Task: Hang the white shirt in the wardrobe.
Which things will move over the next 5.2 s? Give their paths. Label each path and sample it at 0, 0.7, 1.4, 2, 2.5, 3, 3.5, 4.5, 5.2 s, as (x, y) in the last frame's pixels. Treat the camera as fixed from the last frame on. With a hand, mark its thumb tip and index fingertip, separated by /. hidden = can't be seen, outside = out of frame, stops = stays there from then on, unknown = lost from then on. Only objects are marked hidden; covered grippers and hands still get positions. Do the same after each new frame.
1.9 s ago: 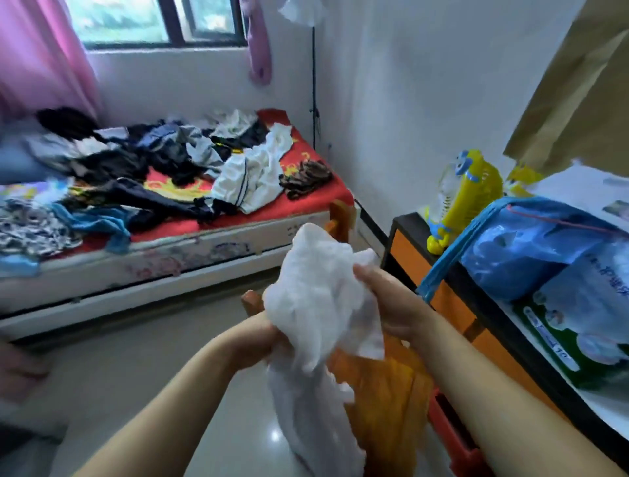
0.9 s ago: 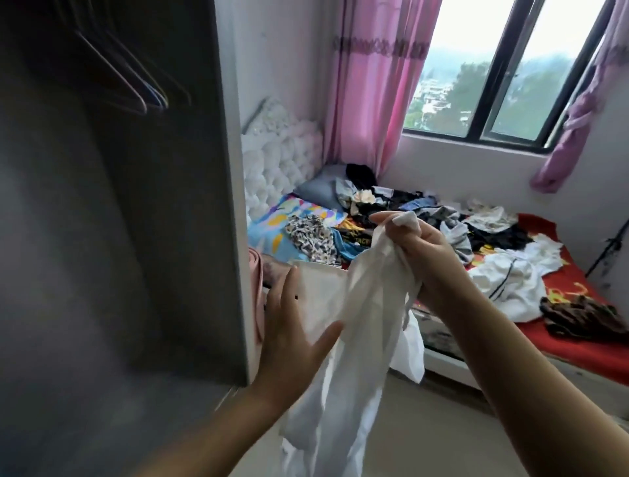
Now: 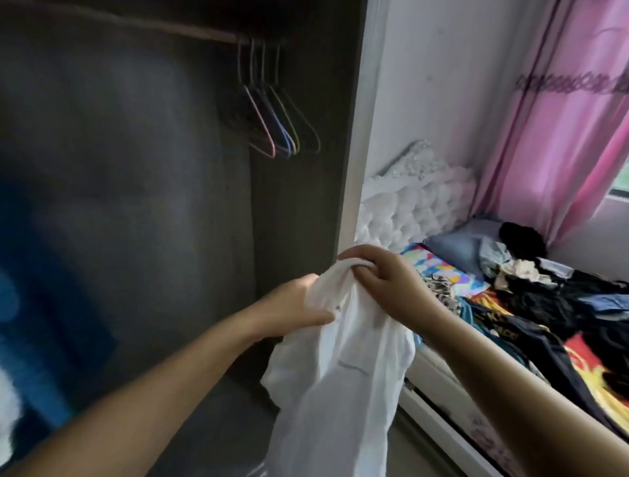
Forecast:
white shirt: (339, 379) (247, 266) (170, 246) (148, 264) (145, 313) (158, 285) (162, 287) (173, 301) (158, 270)
pink hanger: (251, 123) (251, 123) (247, 121) (237, 131) (230, 259) (201, 266) (199, 258) (176, 239) (138, 215)
left hand: (341, 311)/(334, 291) (228, 254)/(230, 255) (177, 177)/(182, 181) (154, 188)/(136, 201) (143, 220)/(131, 232) (177, 230)/(187, 228) (182, 221)/(191, 225) (158, 217)/(156, 226) (118, 211)/(126, 206)
right hand: (354, 266)/(336, 260) (245, 182)/(234, 181) (243, 106)/(248, 88) (240, 126)/(243, 123) (212, 237)/(204, 249) (184, 239)/(181, 244) (180, 258)/(178, 265) (256, 246)/(263, 251) (174, 212)/(168, 205)

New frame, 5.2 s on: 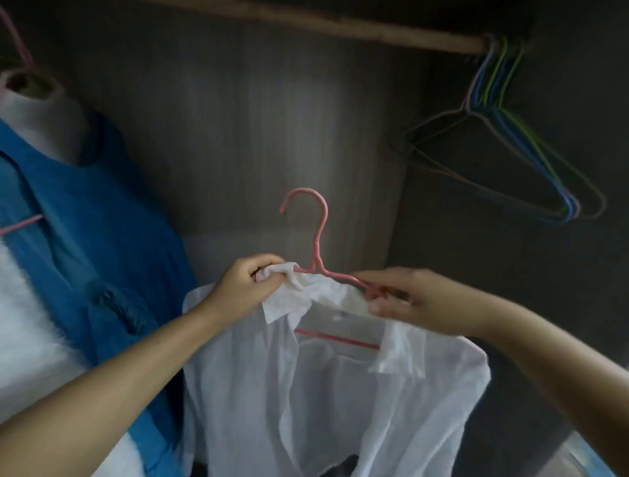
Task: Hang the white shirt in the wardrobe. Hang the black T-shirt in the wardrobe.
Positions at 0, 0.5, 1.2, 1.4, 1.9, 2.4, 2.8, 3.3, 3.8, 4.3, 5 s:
white shirt: (334, 388) (357, 368) (223, 274) (135, 242) (100, 272) (203, 360) stops
pink hanger: (319, 300) (321, 273) (174, 119) (76, 44) (20, 60) (48, 66) stops
left hand: (281, 274)/(293, 272) (244, 254)/(252, 253) (234, 160)/(220, 114) (149, 157)/(115, 67) (7, 181)/(8, 109) (197, 197)/(211, 161) (383, 343)/(391, 337) outside outside outside outside
right hand: (366, 301)/(353, 284) (353, 256)/(345, 260) (191, 124)/(187, 130) (94, 47)/(98, 51) (24, 102)/(38, 102) (235, 185)/(246, 169) (449, 361)/(449, 342) outside unknown

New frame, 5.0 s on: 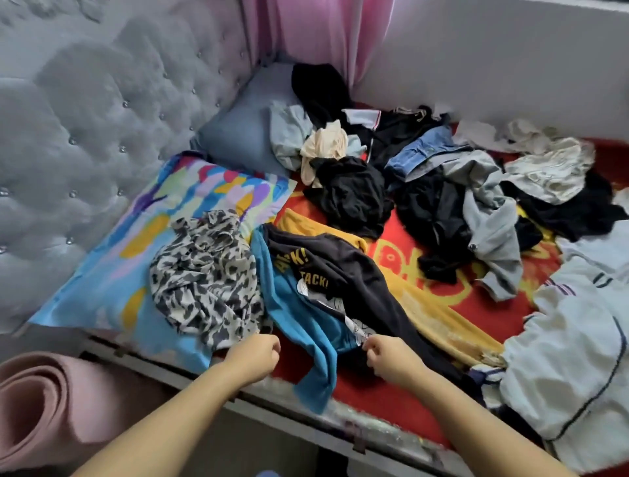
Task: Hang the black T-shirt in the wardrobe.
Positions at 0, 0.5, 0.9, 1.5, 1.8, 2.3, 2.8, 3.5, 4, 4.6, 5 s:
black and blue printed T-shirt: (329, 295) (318, 295) (311, 294) (305, 286) (271, 321) outside hidden hidden hidden hidden hidden
left hand: (271, 347)/(281, 351) (279, 265)/(270, 256) (256, 262)/(263, 259) (196, 287)/(208, 269) (141, 399)/(176, 379) outside unknown
right hand: (371, 348)/(364, 354) (349, 254)/(350, 246) (341, 251)/(341, 254) (355, 205)/(343, 202) (287, 202)/(263, 202) unknown

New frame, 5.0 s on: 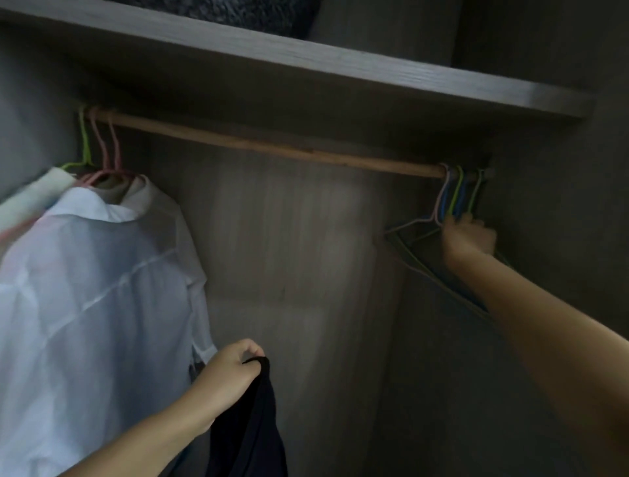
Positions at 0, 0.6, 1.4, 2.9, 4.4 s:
black and blue printed T-shirt: (246, 428) (214, 429) outside outside (100, 319)
pale pink hanger: (437, 256) (351, 236) (60, 386) (212, 446) (108, 180)
left hand: (255, 364)/(264, 368) (234, 369)/(242, 373) (197, 366)/(198, 380) (218, 347)/(241, 347) (72, 223)/(91, 189)
right hand: (455, 232)/(452, 218) (391, 220)/(397, 226) (244, 331)/(207, 350) (286, 414)/(278, 458) (104, 191)/(118, 190)

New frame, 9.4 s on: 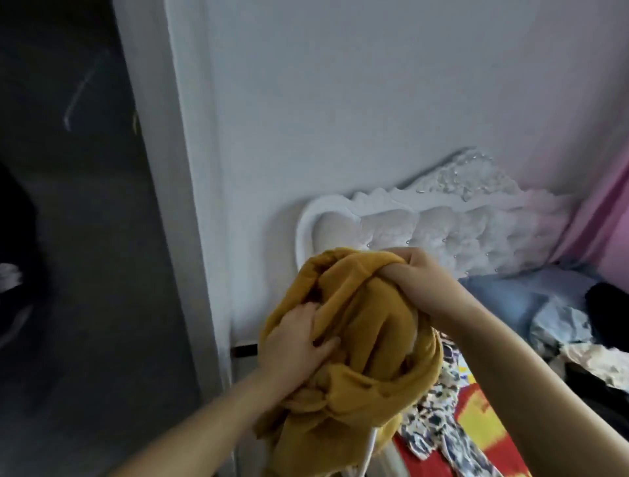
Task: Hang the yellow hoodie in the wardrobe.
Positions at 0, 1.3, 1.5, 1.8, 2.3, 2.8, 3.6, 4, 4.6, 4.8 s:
yellow hoodie: (349, 354) outside outside outside outside outside outside outside outside outside
blue hanger: (79, 98) (79, 98) (79, 98) (137, 109) (106, 88) outside outside outside outside outside
left hand: (340, 339)/(329, 309) outside outside outside outside outside outside outside outside outside
right hand: (367, 265)/(354, 271) (19, 190)/(24, 204) (53, 28)/(71, 20) (111, 70)/(132, 75) (89, 34)/(103, 35) outside outside outside outside outside

